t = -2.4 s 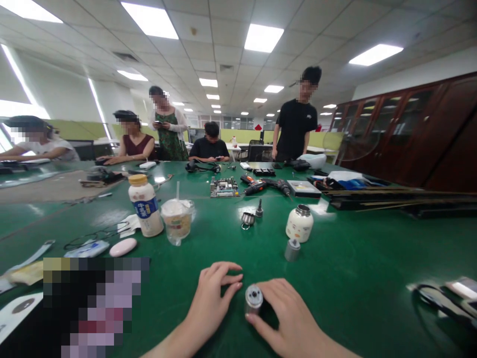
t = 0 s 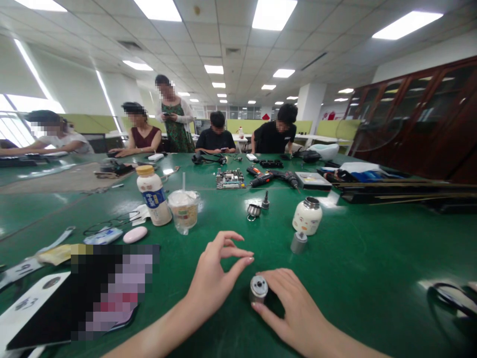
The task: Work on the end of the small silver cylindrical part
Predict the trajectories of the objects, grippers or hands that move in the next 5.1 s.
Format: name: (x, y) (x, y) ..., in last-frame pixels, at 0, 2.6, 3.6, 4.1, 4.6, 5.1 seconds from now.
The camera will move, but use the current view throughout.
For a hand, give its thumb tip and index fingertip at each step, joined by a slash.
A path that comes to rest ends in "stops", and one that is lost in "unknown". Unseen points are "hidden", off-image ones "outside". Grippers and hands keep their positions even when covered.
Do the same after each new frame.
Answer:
small silver cylindrical motor: (258, 290) (255, 275) (258, 292) stops
tiny dark screw: (253, 259) (240, 257) hidden hidden hidden (247, 279)

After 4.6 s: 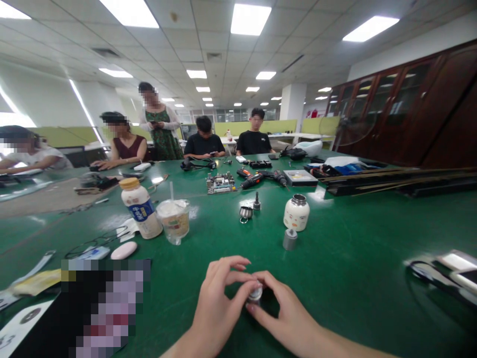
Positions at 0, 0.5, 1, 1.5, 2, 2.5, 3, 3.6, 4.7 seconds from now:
left hand: (250, 279)/(250, 270) (239, 279)/(239, 262) (241, 271)/(234, 260) (252, 283)/(246, 271) (249, 288)/(254, 277) (251, 290)/(254, 271) (255, 285)/(247, 265) (240, 280)/(237, 261) (246, 287)/(252, 262)
right hand: (253, 308)/(246, 287) (252, 306)/(246, 286) (253, 307)/(273, 245) (250, 312)/(254, 251) (251, 310)/(246, 276) (252, 308)/(248, 289) stops

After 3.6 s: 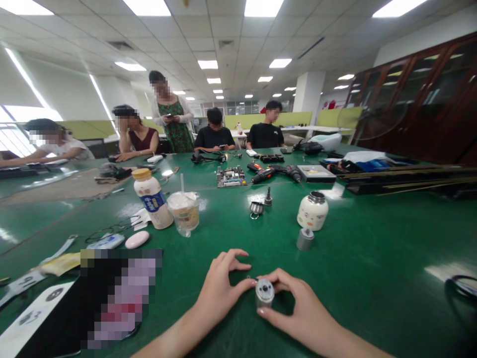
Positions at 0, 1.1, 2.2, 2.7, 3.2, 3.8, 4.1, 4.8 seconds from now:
tiny dark screw: (256, 281) hidden (253, 273) (262, 274) (267, 286) hidden hidden (258, 266)
left hand: (251, 279)/(247, 258) (258, 289)/(266, 262) (249, 273)/(247, 255) (258, 272)/(251, 259) (266, 289)/(265, 280) (264, 286)/(264, 273) (261, 287)/(267, 273) (255, 268)/(251, 250)

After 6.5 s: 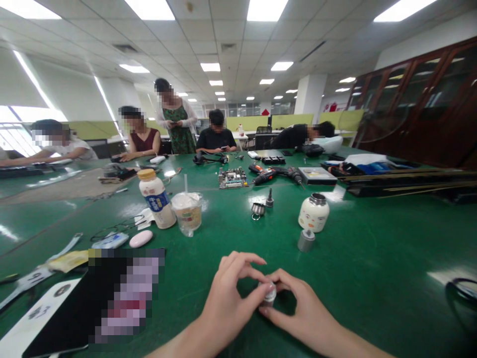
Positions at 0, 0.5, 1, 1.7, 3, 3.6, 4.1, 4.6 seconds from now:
left hand: (265, 282)/(263, 262) (245, 259)/(245, 255) (226, 250)/(229, 261) (253, 276)/(263, 267) (280, 325)/(279, 297) (274, 318)/(274, 289) (275, 315)/(278, 282) (277, 316)/(279, 284)
right hand: (265, 310)/(264, 293) (265, 310)/(262, 290) (265, 310)/(263, 292) (265, 309)/(263, 291) (271, 299)/(272, 299) (278, 277)/(270, 266) (275, 290)/(271, 291) (279, 287)/(276, 277)

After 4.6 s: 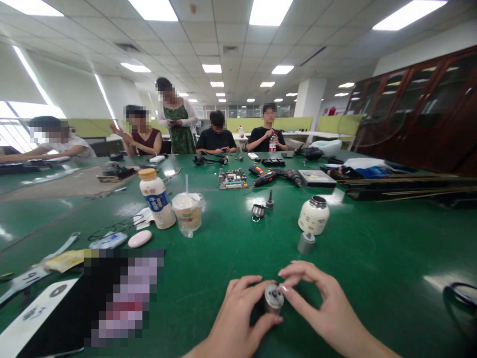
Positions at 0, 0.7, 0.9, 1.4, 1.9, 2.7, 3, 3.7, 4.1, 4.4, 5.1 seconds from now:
tiny dark screw: (279, 287) (277, 280) (279, 274) (274, 293) (273, 293) (273, 294) (277, 290) (278, 288) (280, 270) (280, 288) (282, 277)
right hand: (280, 289)/(276, 280) (280, 280)/(277, 275) (281, 278)/(279, 274) (277, 294)/(275, 291) (277, 292)/(275, 286) (277, 297)/(276, 297) (278, 291)/(276, 291) (278, 285)/(278, 284) (284, 272)/(283, 272) (279, 286)/(280, 288) (281, 287)/(278, 283)

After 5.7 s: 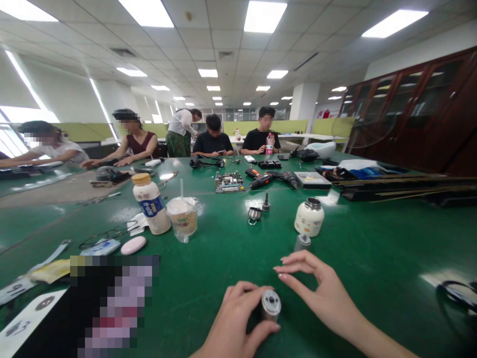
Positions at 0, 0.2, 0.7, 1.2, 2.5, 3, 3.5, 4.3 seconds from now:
tiny dark screw: (278, 273) (270, 295) (279, 280) (278, 272) (277, 281) (270, 296) hidden hidden
right hand: (280, 274)/(278, 274) (275, 293)/(272, 291) (278, 284)/(279, 276) (281, 274)/(281, 272) (279, 279)/(278, 277) (272, 297)/(269, 297) (273, 297)/(271, 289) (273, 287)/(274, 288)

